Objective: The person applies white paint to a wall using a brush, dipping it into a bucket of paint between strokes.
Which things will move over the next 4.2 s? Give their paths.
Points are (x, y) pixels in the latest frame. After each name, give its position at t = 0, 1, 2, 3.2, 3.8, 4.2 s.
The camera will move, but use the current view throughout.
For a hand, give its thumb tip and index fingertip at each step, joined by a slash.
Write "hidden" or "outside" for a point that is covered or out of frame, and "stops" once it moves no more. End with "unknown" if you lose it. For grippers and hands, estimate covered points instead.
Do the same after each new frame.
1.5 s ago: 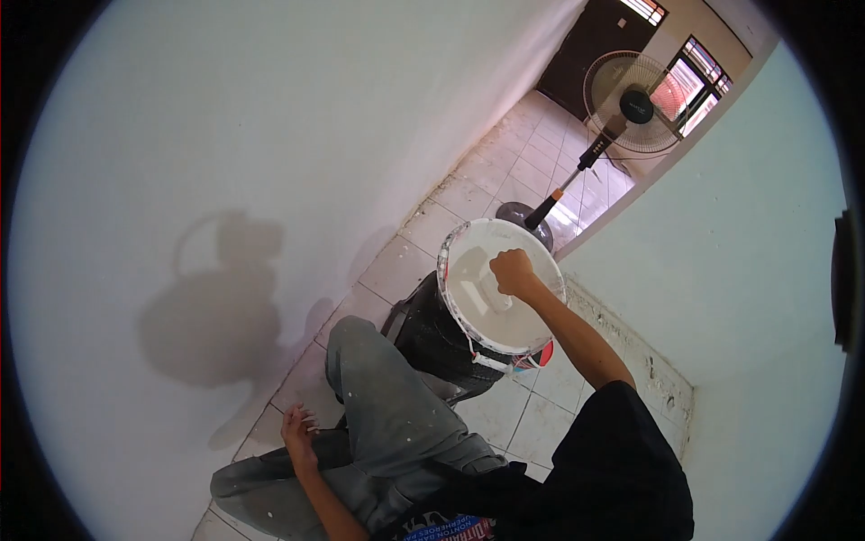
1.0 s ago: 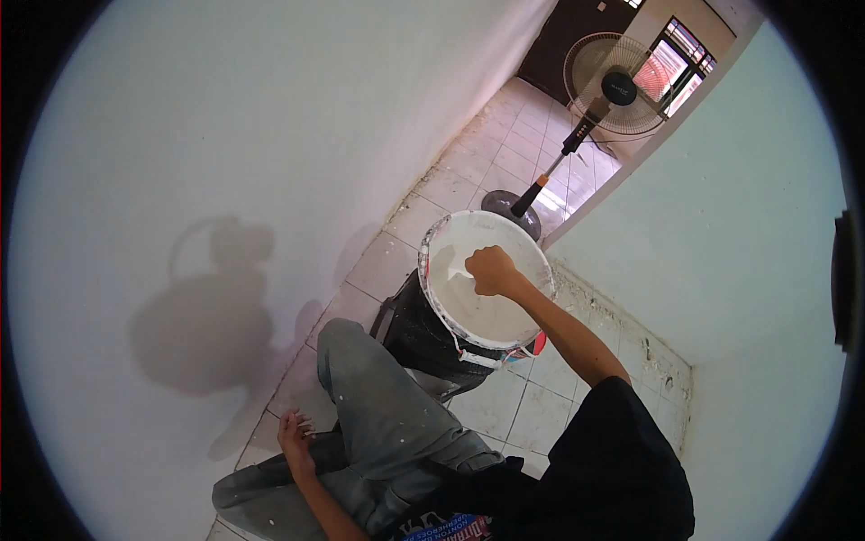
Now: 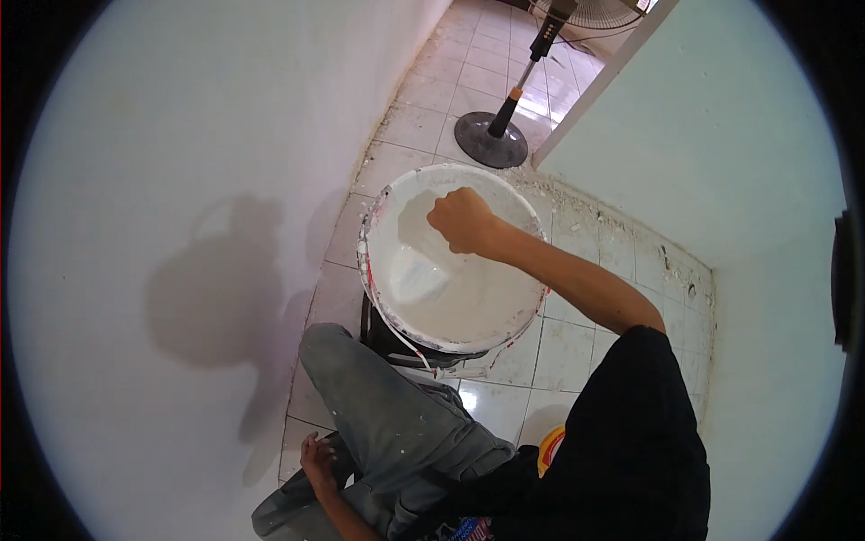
wide paintbrush with blue handle: (424, 265) (432, 262) (504, 264) (539, 300) (532, 296) (547, 293)
right hand: (457, 239)/(452, 230) (456, 246)/(450, 238) (537, 278)/(550, 257) (561, 331)/(573, 328) (553, 329)/(560, 328) (575, 316)/(556, 339)

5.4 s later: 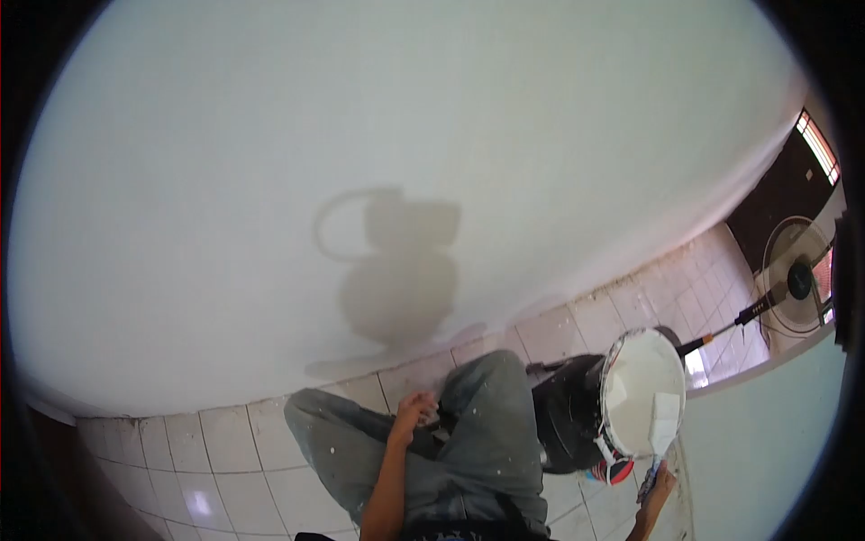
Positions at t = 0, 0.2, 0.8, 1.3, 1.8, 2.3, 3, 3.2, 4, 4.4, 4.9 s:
wide paintbrush with blue handle: (661, 441) (673, 402) (663, 212) hidden hidden (506, 150) outside hidden hidden outside (500, 193)
left hand: (430, 396)/(433, 397) (433, 394)/(438, 393) (640, 299)/(685, 282) unknown
right hand: (667, 461)/(650, 479) (676, 428)/(660, 445) (672, 299)/(636, 306) (766, 263)/(739, 250) (473, 383)/(465, 386) (483, 376)/(477, 376) (484, 384)/(476, 383) (487, 386)/(478, 385) (490, 383)/(485, 379) (479, 383)/(474, 387) (485, 385)/(478, 383)

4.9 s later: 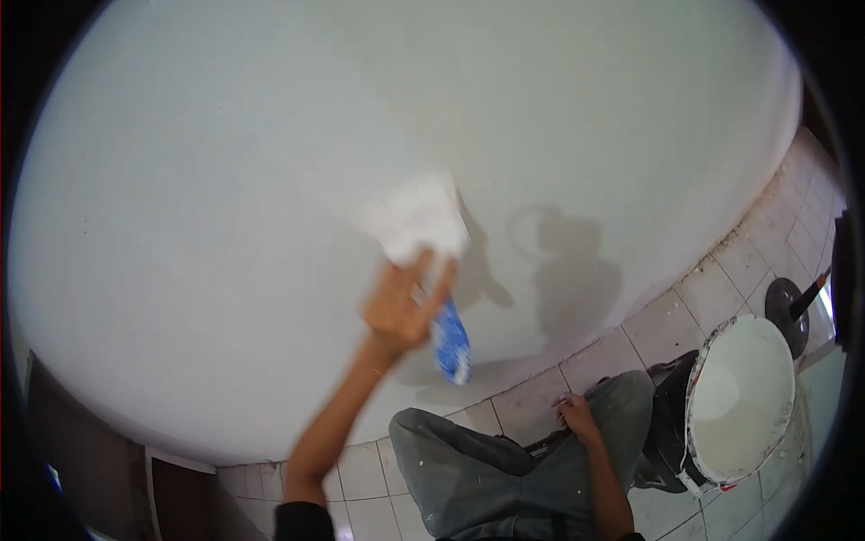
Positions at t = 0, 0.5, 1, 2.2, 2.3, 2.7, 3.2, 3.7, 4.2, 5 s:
wide paintbrush with blue handle: (431, 254) (410, 295) (444, 287) (445, 282) (453, 293) (522, 351) (533, 371) (523, 362) (391, 311) (505, 371)
left hand: (431, 280)/(446, 257) (413, 298)/(419, 284) (447, 310)/(447, 299) (452, 304)/(457, 299) (462, 309)/(466, 306) (523, 364)/(528, 363) (528, 382)/(535, 378) (520, 375)/(524, 371) (400, 322)/(406, 324) (512, 382)/(512, 383)
right hand: (561, 408)/(554, 406) (550, 410)/(544, 409) (549, 409)/(542, 404) (539, 402)/(533, 408) (541, 404)/(535, 410) (556, 395)/(547, 398) (558, 385)/(549, 386) (559, 385)/(550, 385) (564, 397)/(555, 396) (563, 390)/(556, 388)

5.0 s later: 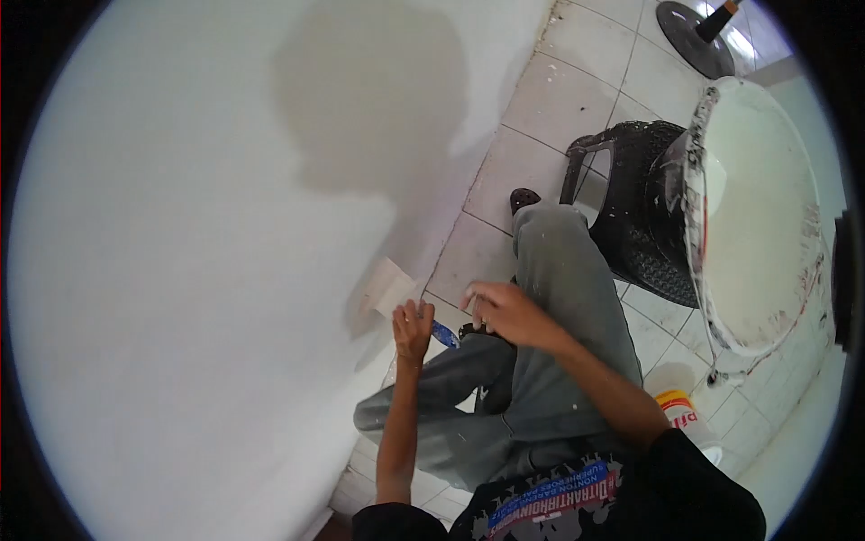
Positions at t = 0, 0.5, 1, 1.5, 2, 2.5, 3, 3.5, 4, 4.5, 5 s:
wide paintbrush with blue handle: (403, 300) (442, 268) (447, 260) (337, 346) (281, 402) (377, 347) (371, 396) (256, 473) hidden (185, 477) (369, 356)
left hand: (419, 305)/(420, 307) (452, 274)/(454, 275) (457, 269)/(459, 265) (364, 364)/(362, 356) (316, 413)/(315, 410) (408, 357)/(406, 352) (381, 397)/(375, 399) (260, 464)/(253, 468) unknown
right hand: (480, 305)/(469, 307) (479, 297)/(470, 298) (476, 295)/(468, 301) (489, 286)/(479, 289) (483, 303)/(475, 305) (467, 355)/(455, 344) (406, 394)/(384, 396) (275, 476)/(254, 487) unknown

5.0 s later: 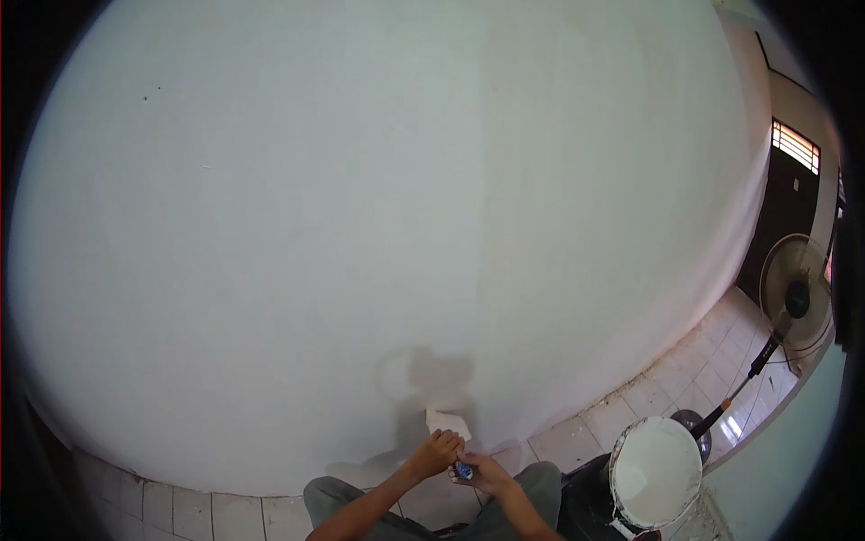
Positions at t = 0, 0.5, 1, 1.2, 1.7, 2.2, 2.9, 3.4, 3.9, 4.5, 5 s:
wide paintbrush with blue handle: (453, 436) (446, 396) (434, 9) outside (436, 288) (369, 56) (439, 400) (419, 309) (442, 463) (473, 213) (455, 298)
left hand: (453, 452)/(456, 442) (381, 489)/(373, 483) (386, 485)/(379, 480) (378, 487)/(374, 484) (379, 486)/(376, 485) (382, 490)/(380, 488) stops
right hand: (461, 456)/(454, 458) (464, 411)/(463, 420) (512, 4)/(492, 22) outside (476, 321)/(461, 311) (407, 83)/(395, 99) (452, 418)/(447, 423) (436, 342)/(429, 346) (443, 472)/(443, 477) (499, 217)/(493, 244) (474, 327)/(468, 342)

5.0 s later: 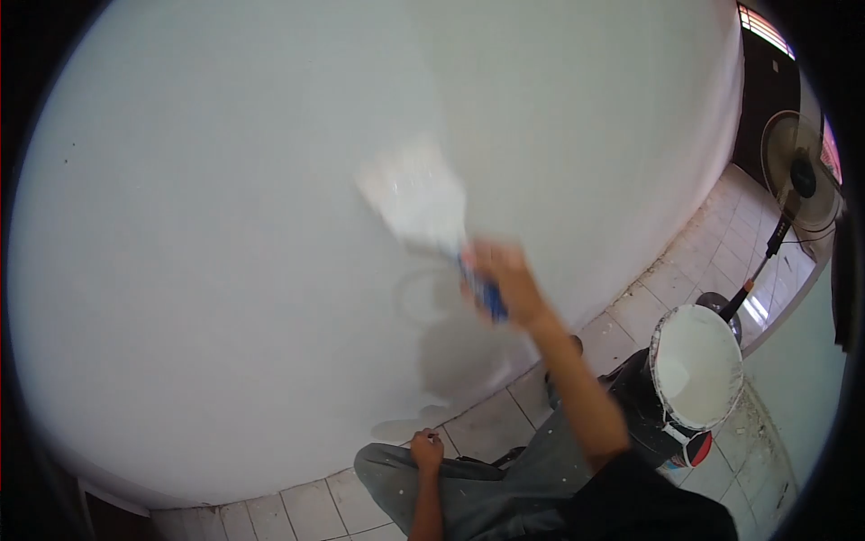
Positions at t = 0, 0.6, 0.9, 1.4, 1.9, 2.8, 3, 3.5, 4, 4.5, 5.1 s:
wide paintbrush with blue handle: (435, 223) (514, 422) (505, 422) (479, 431) (470, 431) (451, 452) (450, 452) (452, 460) (468, 456) (495, 426) (522, 426)
large black bucket of white paint: (691, 373) (691, 373) (691, 373) (691, 373) (695, 369) (699, 346) (701, 339) stops
black plastic stool: (635, 410) (635, 410) (635, 410) (635, 410) (631, 414) (652, 389) (653, 384) stops
black plastic stool: hidden hidden hidden hidden hidden (488, 468) (488, 468) (491, 475) (508, 451) (537, 431) (549, 444)
left hand: (435, 438)/(434, 434) (440, 439)/(440, 439) (458, 437)/(454, 435) (477, 434)/(482, 433) (468, 431)/(472, 437) (451, 457)/(452, 455) (449, 458)/(450, 456) (451, 463)/(454, 462) (468, 462)/(471, 460) (495, 431)/(497, 432) (529, 433)/(527, 430)
right hand: (465, 249)/(464, 268) (516, 425)/(519, 429) (505, 424)/(506, 428) (485, 447)/(488, 449) (609, 432)/(609, 414) (632, 397)/(625, 378) (633, 396)/(628, 374) (498, 510)/(499, 503) (438, 468)/(440, 465) (462, 446)/(461, 446) (623, 408)/(620, 407)

